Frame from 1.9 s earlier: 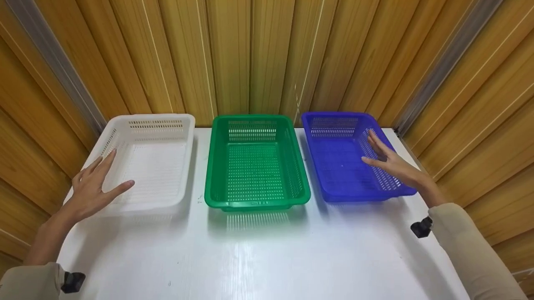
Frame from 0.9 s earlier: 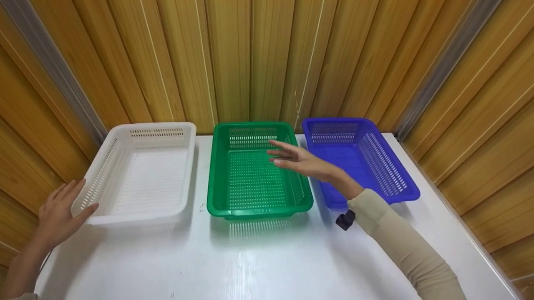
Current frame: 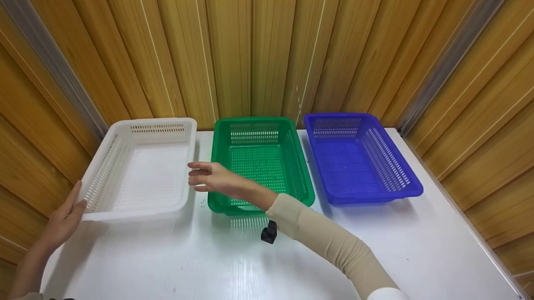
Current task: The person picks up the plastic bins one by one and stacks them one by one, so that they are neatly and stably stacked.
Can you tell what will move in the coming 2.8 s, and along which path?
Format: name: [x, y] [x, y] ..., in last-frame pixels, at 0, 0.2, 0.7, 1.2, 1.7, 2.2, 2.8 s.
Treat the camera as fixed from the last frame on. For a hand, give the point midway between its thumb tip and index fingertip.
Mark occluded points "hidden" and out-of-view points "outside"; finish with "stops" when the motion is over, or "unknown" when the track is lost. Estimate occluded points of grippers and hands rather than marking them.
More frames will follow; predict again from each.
white perforated plastic bin: [143, 169] [143, 169] [143, 169] [142, 170] [143, 167] [140, 155] [151, 139]
left hand: [85, 193] [85, 190] [89, 196] [93, 202] [87, 199] [82, 191] [99, 179]
right hand: [191, 177] [189, 179] [189, 181] [192, 181] [197, 172] [200, 160] [218, 149]

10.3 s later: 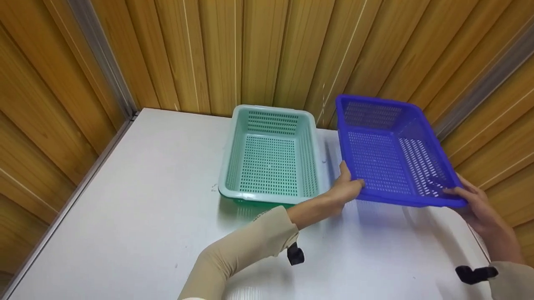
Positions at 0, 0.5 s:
blue perforated plastic bin: [391, 152] [391, 134]
left hand: [357, 174] [353, 153]

